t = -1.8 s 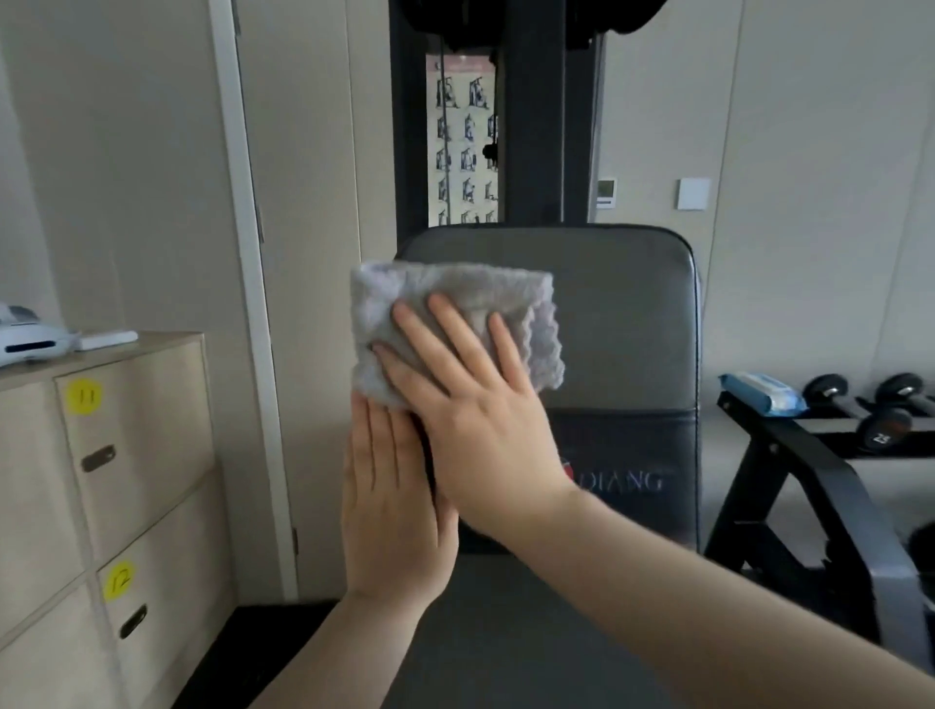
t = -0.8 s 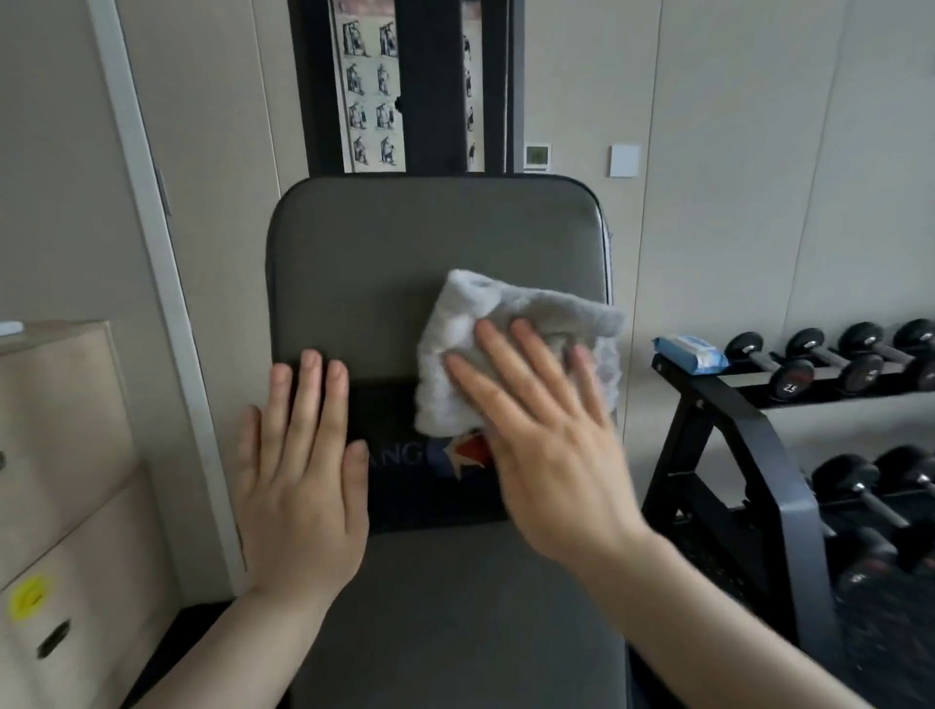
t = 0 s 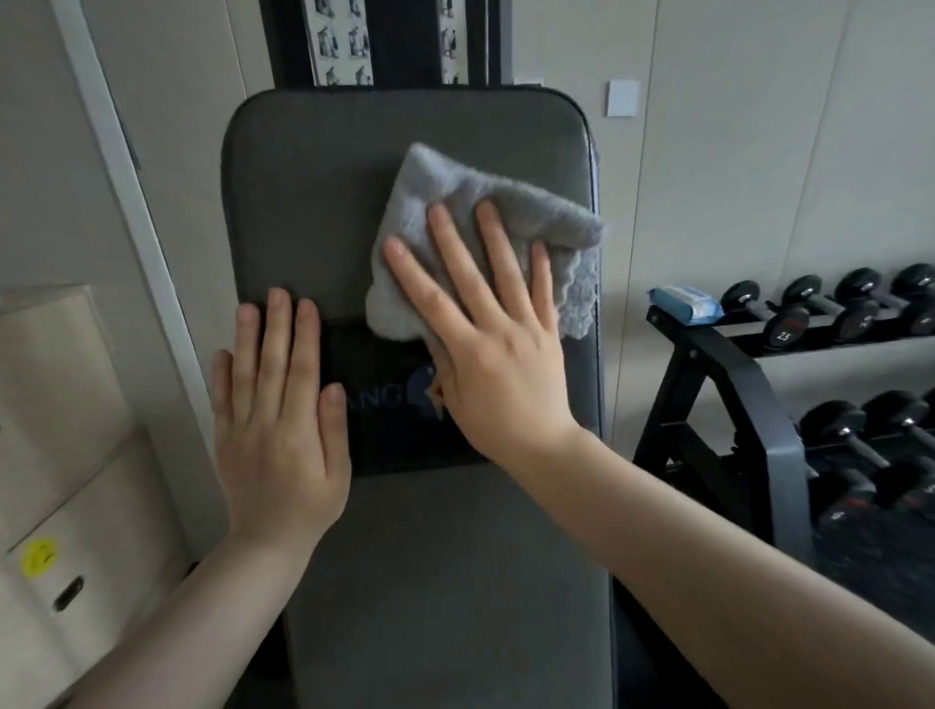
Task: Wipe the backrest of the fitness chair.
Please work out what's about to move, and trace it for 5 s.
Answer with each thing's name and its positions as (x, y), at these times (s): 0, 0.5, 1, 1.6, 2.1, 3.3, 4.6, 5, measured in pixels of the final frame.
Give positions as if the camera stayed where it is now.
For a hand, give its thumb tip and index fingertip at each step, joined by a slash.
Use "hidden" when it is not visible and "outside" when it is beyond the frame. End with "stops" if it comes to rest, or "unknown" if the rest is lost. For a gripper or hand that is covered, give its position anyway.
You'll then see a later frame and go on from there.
grey cleaning cloth: (485, 254) (473, 382) (520, 396) (470, 370) (495, 394) (376, 352) (547, 462) (496, 477)
left hand: (323, 377)/(292, 299) (319, 381)/(289, 305) (345, 485)/(310, 411) (333, 482)/(296, 415) (339, 487)/(301, 416) (347, 490)/(283, 429) (344, 559)/(305, 493) (332, 565)/(313, 497)
right hand: (429, 316)/(411, 233) (455, 428)/(398, 376) (478, 444)/(457, 373) (393, 412)/(409, 334) (432, 433)/(443, 359) (319, 424)/(296, 345) (488, 487)/(512, 418) (450, 526)/(443, 456)

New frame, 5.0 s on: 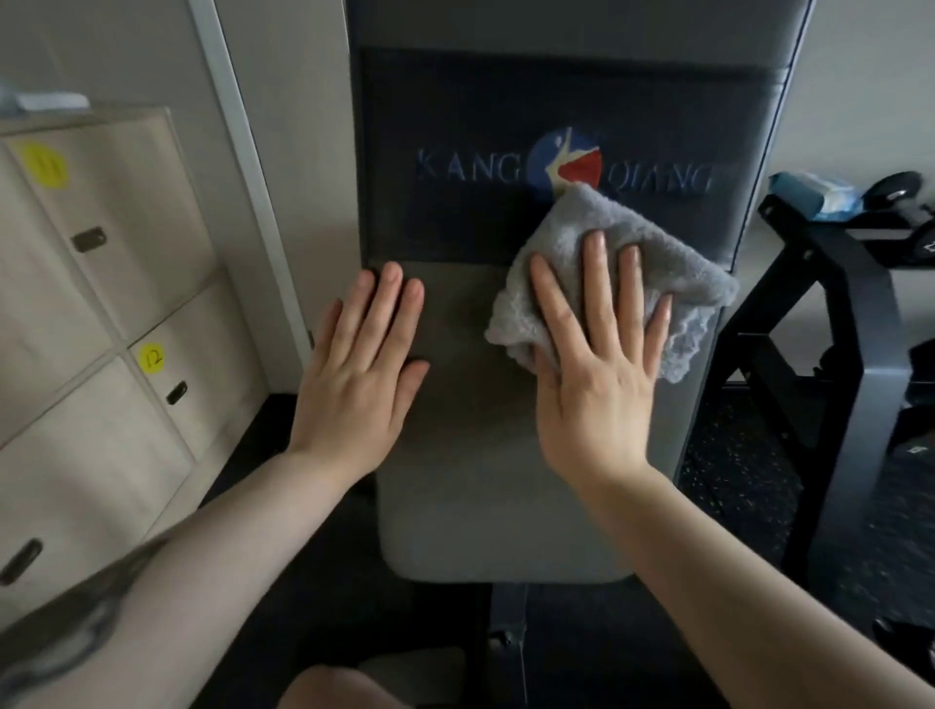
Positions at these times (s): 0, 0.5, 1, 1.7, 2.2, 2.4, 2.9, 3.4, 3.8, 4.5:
grey cleaning cloth: (606, 287) (539, 335) (479, 442) (586, 554) (613, 545) (641, 506) (612, 499) (568, 540) (583, 593) (487, 598)
left hand: (421, 353)/(411, 279) (420, 348)/(413, 280) (414, 376)/(413, 312) (415, 427)/(401, 364) (515, 426)/(510, 371) (514, 425)/(509, 366) (458, 445)/(477, 394) (446, 454)/(466, 404) (474, 468)/(466, 405) (463, 470)/(467, 411)
right hand: (544, 335)/(552, 255) (476, 377)/(473, 311) (438, 487)/(405, 433) (577, 598)/(539, 544) (600, 572)/(565, 531) (594, 518)/(622, 471) (597, 530)/(559, 481) (553, 580)/(521, 531) (578, 577)/(566, 559) (505, 603)/(473, 584)

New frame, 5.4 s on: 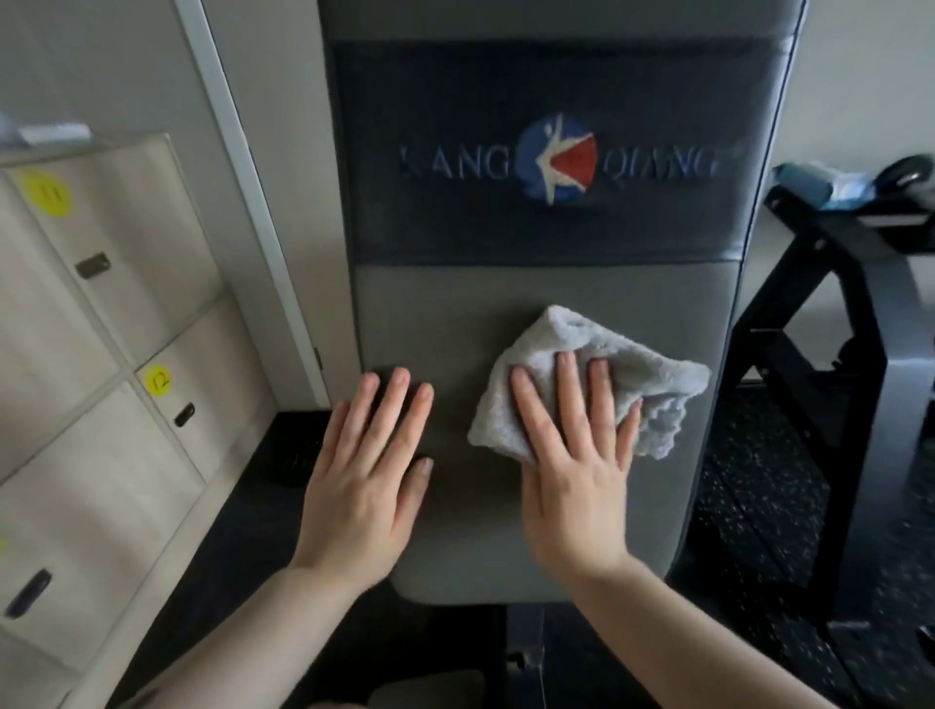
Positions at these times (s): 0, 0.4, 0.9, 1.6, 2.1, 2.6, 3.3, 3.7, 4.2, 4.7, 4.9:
grey cleaning cloth: (584, 386) (570, 262) (729, 64) outside outside outside outside outside (677, 102) (589, 264) (705, 265)
left hand: (427, 453)/(422, 380) (427, 384)/(418, 306) (578, 129)/outside (513, 182)/(517, 77) (484, 192)/(416, 80) (487, 188)/(421, 111) (480, 198)/(417, 89) (481, 194)/(417, 82) (481, 191)/(415, 84) (468, 189)/(412, 80) (473, 192)/(415, 82)
right hand: (532, 444)/(524, 368) (527, 340)/(492, 248) (635, 156)/(695, 12) outside outside (392, 33)/outside outside (637, 68)/outside (562, 180)/(597, 58) (520, 325)/(526, 231) (632, 319)/(658, 224)

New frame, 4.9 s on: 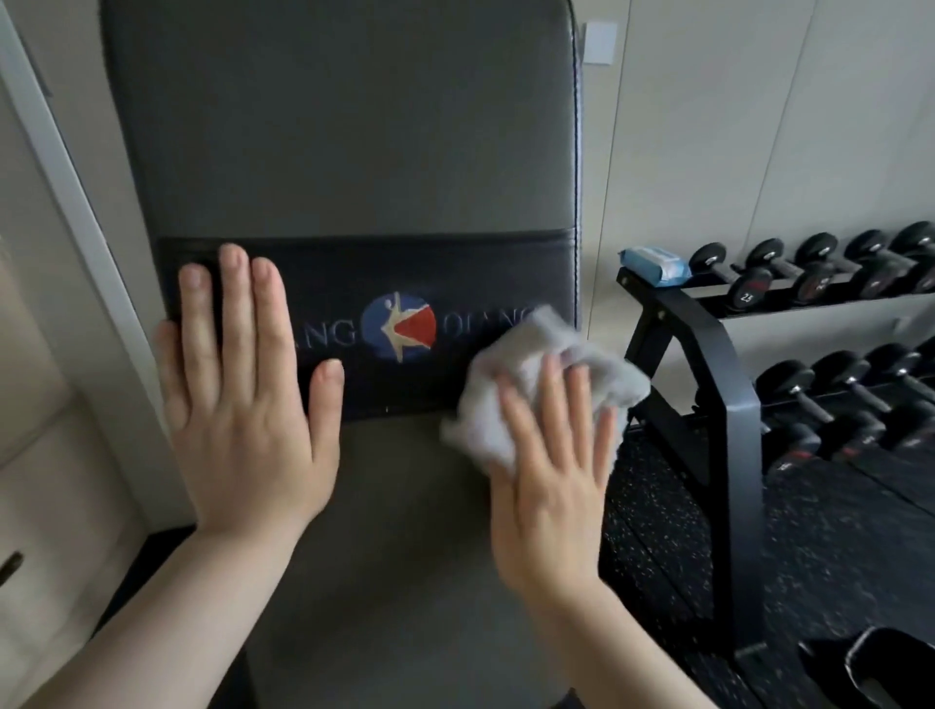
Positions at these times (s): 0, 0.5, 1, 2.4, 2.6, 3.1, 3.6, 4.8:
grey cleaning cloth: (544, 395) (525, 387) (449, 426) (373, 658) (367, 700) outside (457, 683) (441, 400)
left hand: (320, 352)/(246, 261) (310, 348)/(236, 260) (300, 366)/(283, 278) (305, 374)/(286, 300) (301, 383)/(277, 303) (290, 400)/(252, 319) (285, 394)/(253, 312) (274, 459)/(276, 325)
right hand: (493, 444)/(499, 364) (466, 426)/(491, 348) (371, 473)/(384, 393) outside/(299, 681) outside outside outside/(396, 694) (387, 457)/(376, 354)

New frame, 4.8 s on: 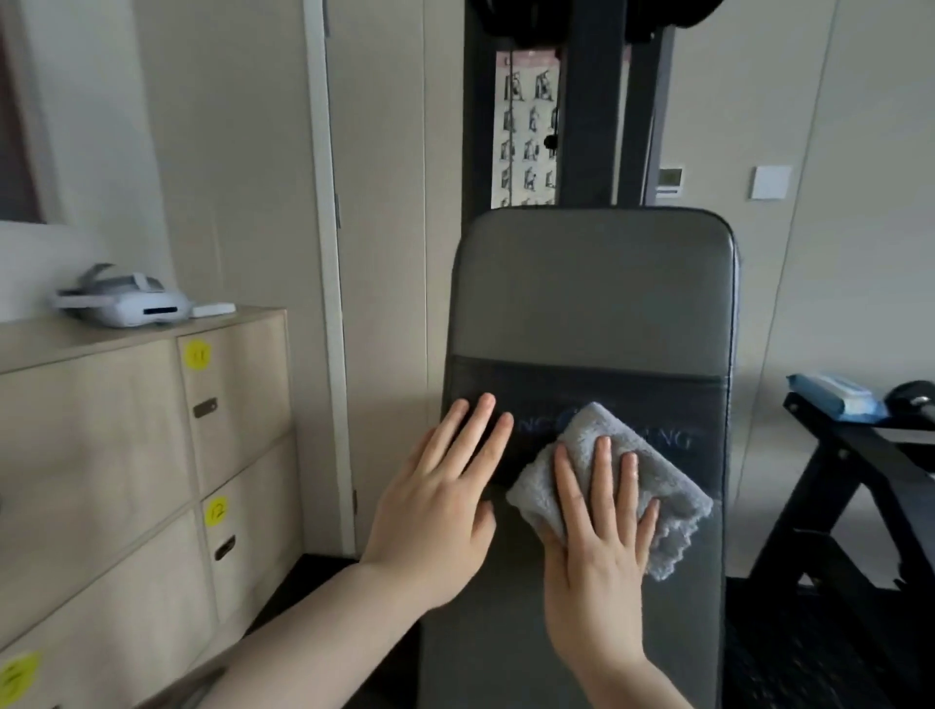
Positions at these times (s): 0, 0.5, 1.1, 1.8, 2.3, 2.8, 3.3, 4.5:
grey cleaning cloth: (608, 491) (581, 478) (584, 466) (573, 477) outside hidden hidden hidden
left hand: (485, 505)/(505, 417) (463, 490)/(499, 411) (459, 484)/(498, 411) (440, 502)/(484, 425) (273, 669)/(386, 574) outside unknown
right hand: (560, 525)/(564, 447) (518, 484)/(551, 425) (535, 494)/(560, 423) (539, 517)/(558, 437) outside unknown

